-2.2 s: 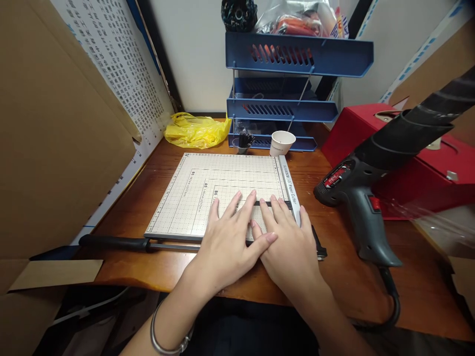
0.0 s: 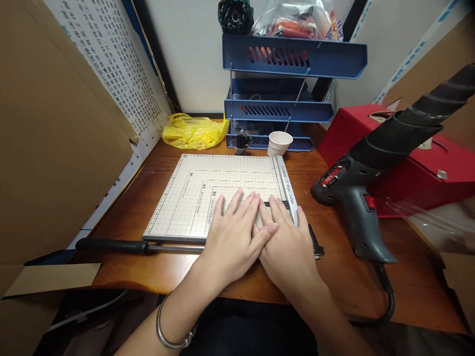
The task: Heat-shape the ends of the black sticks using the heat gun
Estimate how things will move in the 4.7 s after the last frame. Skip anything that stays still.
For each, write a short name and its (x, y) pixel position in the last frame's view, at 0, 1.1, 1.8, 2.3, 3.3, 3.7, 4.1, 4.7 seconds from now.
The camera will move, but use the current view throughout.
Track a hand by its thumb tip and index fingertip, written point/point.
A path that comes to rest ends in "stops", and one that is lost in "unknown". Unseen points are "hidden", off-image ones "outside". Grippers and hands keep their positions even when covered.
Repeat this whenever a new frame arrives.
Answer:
bunch of thin black sticks: (263, 204) (264, 203) (275, 203) stops
left hand: (277, 224)/(260, 197) (280, 229)/(267, 200) (287, 233)/(274, 203) (297, 251)/(274, 204) stops
right hand: (257, 221)/(257, 201) (265, 225)/(265, 198) (282, 203)/(299, 177) (287, 202)/(296, 177) (285, 205)/(293, 179) stops

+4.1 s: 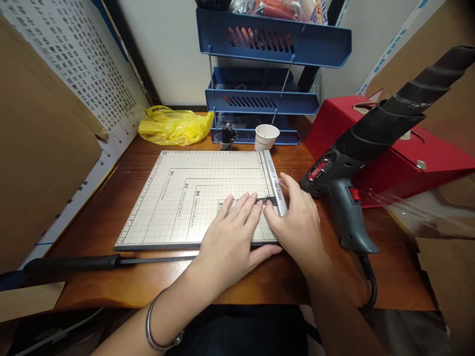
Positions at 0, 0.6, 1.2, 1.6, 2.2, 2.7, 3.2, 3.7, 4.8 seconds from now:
left hand: (282, 249)/(262, 202) (282, 249)/(262, 202) (283, 248)/(262, 204) (282, 249)/(261, 203) (283, 249)/(262, 202) (283, 249)/(262, 202) (282, 248)/(261, 202) (286, 258)/(260, 202) (283, 247)/(260, 202)
right hand: (272, 202)/(279, 175) (271, 202)/(277, 175) (271, 204)/(276, 175) (271, 203)/(277, 176) (271, 201)/(280, 175) (271, 201)/(279, 175) (275, 200)/(270, 188) (278, 215)/(265, 196) (281, 201)/(275, 203)

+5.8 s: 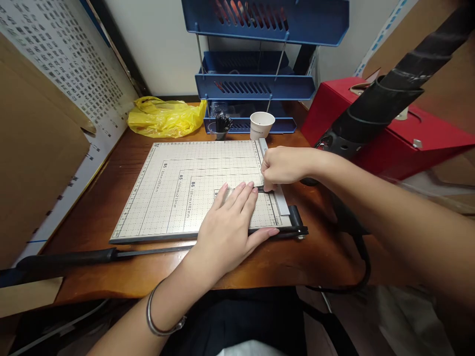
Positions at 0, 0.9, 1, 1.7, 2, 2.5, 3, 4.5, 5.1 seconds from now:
right hand: (271, 184)/(275, 191) (268, 183)/(269, 189) (266, 183)/(269, 189) (272, 181)/(266, 185) (269, 187)/(267, 192) (267, 186)/(269, 191) (271, 186)/(275, 191) (279, 182)/(270, 183) (273, 187)/(269, 191)

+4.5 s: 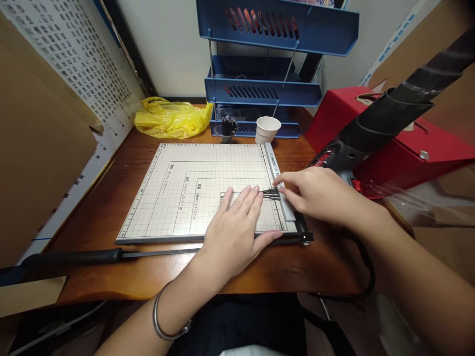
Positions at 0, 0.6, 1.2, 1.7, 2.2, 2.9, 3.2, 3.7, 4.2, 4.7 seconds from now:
right hand: (285, 187)/(276, 187) (279, 192)/(275, 196) (277, 191)/(275, 196) (279, 195)/(278, 200) (280, 194)/(273, 186) (281, 196)/(274, 187) (277, 205)/(273, 193) (278, 211)/(272, 194) (273, 215)/(266, 197) (282, 203)/(286, 181)

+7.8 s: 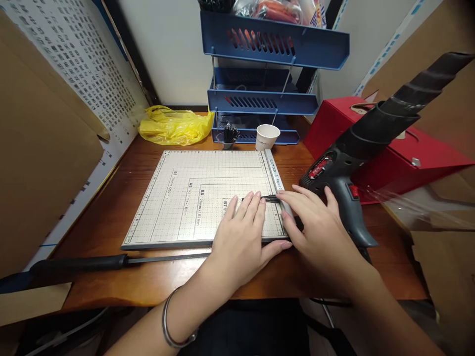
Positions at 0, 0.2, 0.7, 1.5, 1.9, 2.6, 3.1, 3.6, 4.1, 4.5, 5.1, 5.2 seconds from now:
left hand: (294, 244)/(265, 200) (292, 241)/(265, 200) (274, 237)/(266, 199) stops
right hand: (289, 211)/(277, 198) (285, 209)/(275, 193) (254, 223)/(261, 193) stops

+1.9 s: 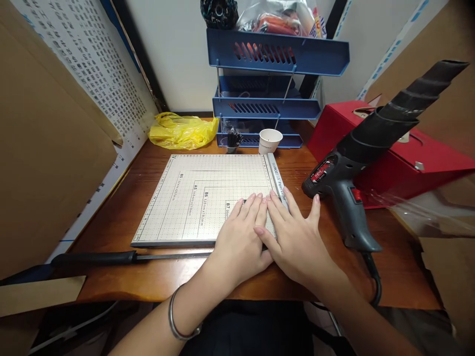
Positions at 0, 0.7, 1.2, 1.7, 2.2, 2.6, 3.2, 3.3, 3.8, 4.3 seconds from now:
left hand: (274, 240)/(267, 202) (272, 240)/(267, 201) (272, 240)/(267, 201) (273, 241)/(268, 201) (275, 243)/(268, 203) (272, 241)/(268, 203) (272, 240)/(268, 202) (273, 241)/(268, 202) (274, 243)/(268, 202) (287, 246)/(267, 201)
right hand: (256, 225)/(263, 198) (257, 225)/(264, 199) (257, 224)/(264, 197) (257, 223)/(264, 198) (258, 224)/(264, 198) (257, 224)/(264, 197) (257, 225)/(264, 197) (258, 224)/(264, 197) (257, 224)/(264, 197) (270, 214)/(279, 188)

